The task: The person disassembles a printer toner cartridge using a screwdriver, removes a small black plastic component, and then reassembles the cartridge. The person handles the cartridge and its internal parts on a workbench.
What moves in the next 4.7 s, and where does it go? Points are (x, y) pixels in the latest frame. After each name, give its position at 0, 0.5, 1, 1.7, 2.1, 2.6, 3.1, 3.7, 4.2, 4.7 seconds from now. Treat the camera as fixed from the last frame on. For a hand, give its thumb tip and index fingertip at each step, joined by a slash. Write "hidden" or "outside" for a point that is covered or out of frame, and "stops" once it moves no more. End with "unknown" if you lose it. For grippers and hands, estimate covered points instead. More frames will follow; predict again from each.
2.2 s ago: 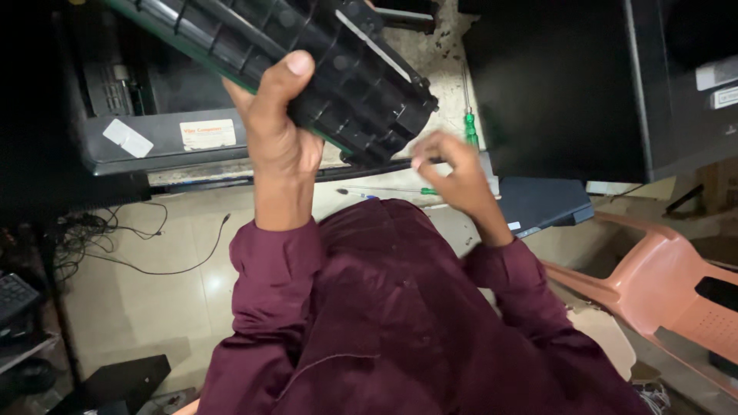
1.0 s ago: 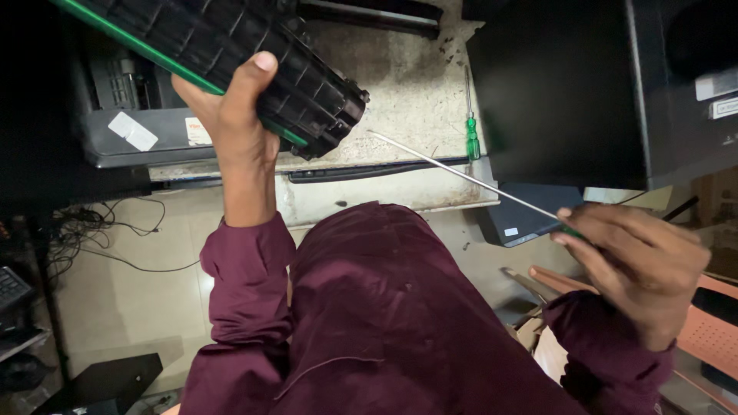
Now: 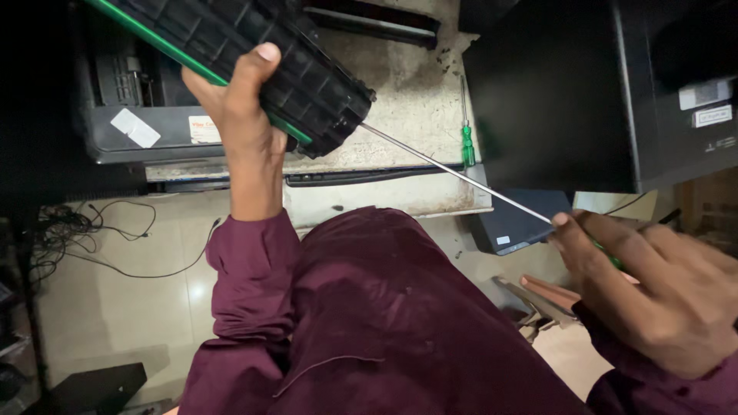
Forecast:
black toner cartridge with green drum: (236, 46) (235, 46) (246, 43) (244, 42) (247, 39) (267, 49) (254, 44) (249, 40) (270, 50) (256, 46)
long green-handled screwdriver: (507, 199) (506, 205) (515, 213) (514, 206) (508, 192) (467, 89) (475, 169) (496, 156) (385, 26) (491, 141)
black plastic end cap: (345, 127) (342, 129) (348, 124) (347, 124) (347, 120) (349, 134) (337, 108) (322, 92) (335, 109) (323, 93)
left hand: (265, 57)/(217, 29) (265, 56)/(220, 31) (261, 50)/(235, 38) (273, 52)/(241, 31) (277, 34)/(248, 16) (298, 49)/(278, 29) (275, 29)/(240, 18) (224, 0)/(195, 0) (266, 11)/(243, 8) (226, 4)/(215, 7)
right hand: (557, 254)/(562, 219) (548, 270)/(555, 223) (573, 297)/(563, 239) (593, 286)/(565, 235) (571, 270)/(553, 201) (559, 130)/(546, 101) (574, 214)/(549, 177) (550, 176)/(531, 149) (563, 92)/(540, 79) (634, 213)/(605, 178)

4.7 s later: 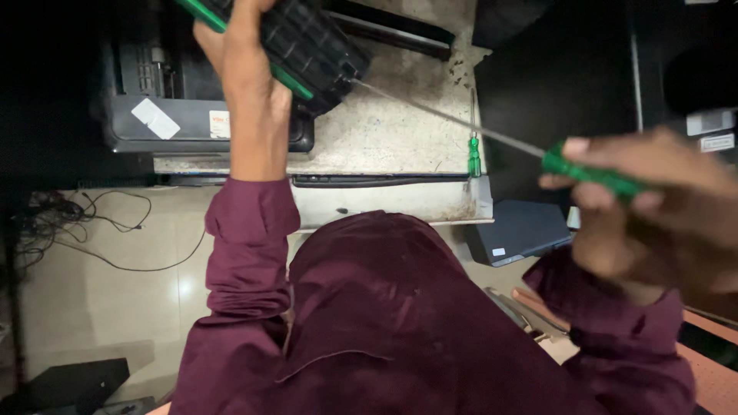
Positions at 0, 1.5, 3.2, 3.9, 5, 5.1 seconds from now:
black toner cartridge with green drum: (283, 37) (301, 39) (314, 29) (298, 49) (361, 99) (367, 105)
long green-handled screwdriver: (507, 141) (571, 92) hidden (451, 209) hidden hidden
black plastic end cap: (343, 88) (343, 77) (354, 82) (356, 121) (415, 217) (423, 229)
left hand: outside outside outside (272, 26)/(275, 14) (331, 115)/(364, 85) (346, 120)/(385, 91)
right hand: (641, 216)/(615, 181) (617, 103)/(595, 98) unknown

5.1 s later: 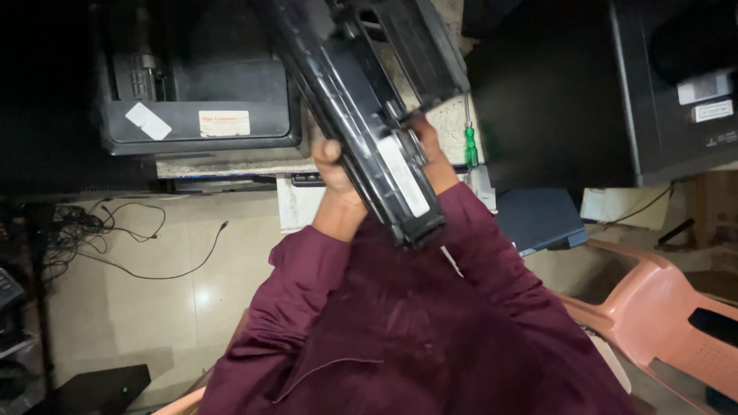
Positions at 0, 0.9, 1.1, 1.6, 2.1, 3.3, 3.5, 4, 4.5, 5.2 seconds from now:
black toner cartridge with green drum: (360, 113) (412, 105) (422, 85) (438, 86) (479, 67) (438, 76) (430, 79) (424, 80) (417, 85) (401, 93)
black plastic end cap: (422, 236) (378, 243) (372, 209) (356, 191) (364, 154) (350, 157) (347, 158) (347, 161) (345, 163) (344, 176)
black plastic end cap: hidden hidden hidden hidden outside (547, 6) (535, 9) (521, 12) (499, 19) (469, 23)
left hand: (337, 131)/(376, 100) (334, 148)/(420, 162) (351, 166)/(393, 137) (319, 120)/(372, 126) (380, 170)/(347, 110) (360, 160)/(329, 131) (356, 162)/(327, 133) (354, 164)/(324, 138) (354, 166)/(320, 143) (354, 176)/(327, 160)
right hand: (405, 110)/(360, 115) (453, 107)/(409, 69) (466, 77)/(442, 60) (489, 65)/(463, 45) (531, 68)/(510, 41) (485, 59)/(469, 46) (475, 63)/(459, 49) (463, 67)/(449, 55) (454, 70)/(437, 56) (432, 80)/(417, 70)

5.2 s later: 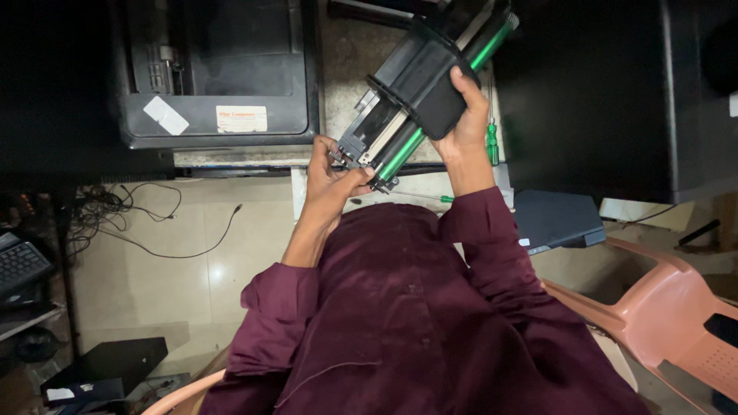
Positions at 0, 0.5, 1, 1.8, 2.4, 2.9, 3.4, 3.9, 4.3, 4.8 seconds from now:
black toner cartridge with green drum: (424, 86) (434, 79) (438, 83) (450, 67) (413, 112) (402, 112) (421, 114) stops
black plastic end cap: (359, 168) (360, 161) (355, 166) (311, 191) (325, 203) (348, 197) (353, 186) (403, 181) (492, 148) (409, 52)
black plastic end cap: (503, 12) (516, 23) (518, 22) (498, 70) (487, 95) (473, 118) (470, 123) (470, 123) (470, 123) hidden
left hand: (368, 170)/(342, 151) (384, 178)/(341, 142) (382, 188)/(352, 148) (336, 211)/(309, 170) (341, 225)/(315, 167) (341, 222)/(348, 164) (348, 208)/(358, 169) (411, 207)/(396, 157) (403, 207)/(401, 173) (397, 203)/(389, 180)
right hand: (457, 71)/(440, 60) (465, 74)/(448, 62) (468, 72)/(451, 61) (493, 53)/(474, 41) (437, 120)/(428, 112) (423, 123)/(409, 128) (412, 141)/(401, 157) (404, 191)/(407, 180) (483, 160)/(496, 155) (420, 58)/(419, 40)

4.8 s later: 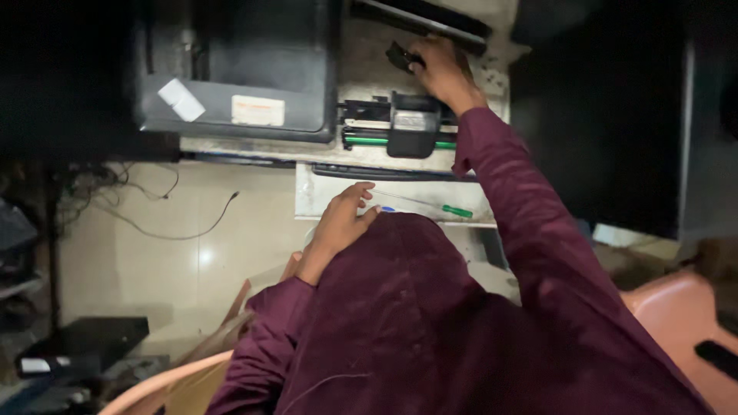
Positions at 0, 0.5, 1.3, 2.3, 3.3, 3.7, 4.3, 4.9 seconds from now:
black toner cartridge with green drum: (412, 126) (412, 126) (437, 127) (433, 133) (423, 129) (420, 129) (415, 133) (402, 121)
black plastic end cap: (402, 58) (370, 46) stops
black plastic end cap: hidden hidden (474, 138) (476, 163) (479, 162) (483, 162) (508, 169) (513, 190)
left hand: (378, 209)/(372, 186) (354, 217)/(346, 197) (465, 150)/(495, 98) (451, 180)/(486, 134) (452, 180)/(486, 135) (451, 180)/(487, 133) (448, 179)/(482, 134) (448, 149)/(476, 104)
right hand: (413, 65)/(412, 46) (396, 60)/(394, 55) (475, 139)/(477, 131) (479, 163)/(481, 143) (480, 163)/(483, 142) (482, 163)/(486, 143) (497, 166)/(499, 142) (516, 188)/(505, 173)

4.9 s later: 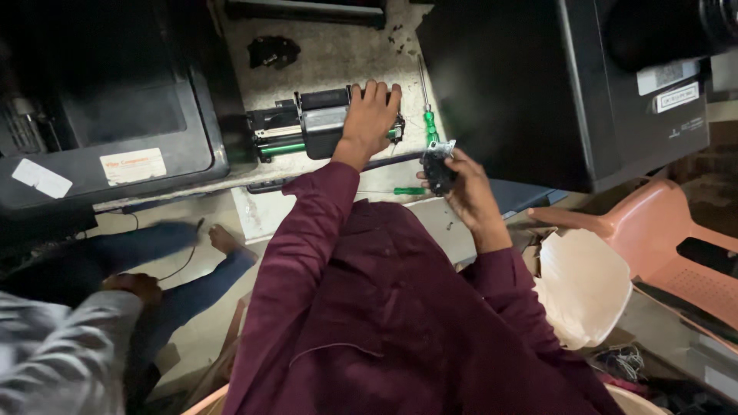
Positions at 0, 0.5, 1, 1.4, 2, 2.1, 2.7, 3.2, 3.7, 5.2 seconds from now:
black plastic end cap: (437, 169) (416, 129) (330, 57) (322, 54) (322, 54) (322, 54) (322, 54) (322, 54) (322, 54) hidden
left hand: (383, 138)/(394, 87) (384, 144)/(393, 98) (296, 234)/(272, 199) (292, 229)/(273, 207) (319, 180)/(311, 165) (318, 178)/(309, 163) (305, 140)/(301, 147) (283, 68)/(288, 70) (305, 195)/(307, 186) (291, 184)/(263, 159)
right hand: (449, 163)/(436, 150) (432, 135)/(433, 115) (357, 50)/(354, 40) (356, 52)/(362, 35) (399, 146)/(397, 141) (396, 150)/(394, 140) (371, 173)/(375, 166) (371, 174)/(377, 166) (371, 173)/(376, 169) (400, 154)/(397, 138)

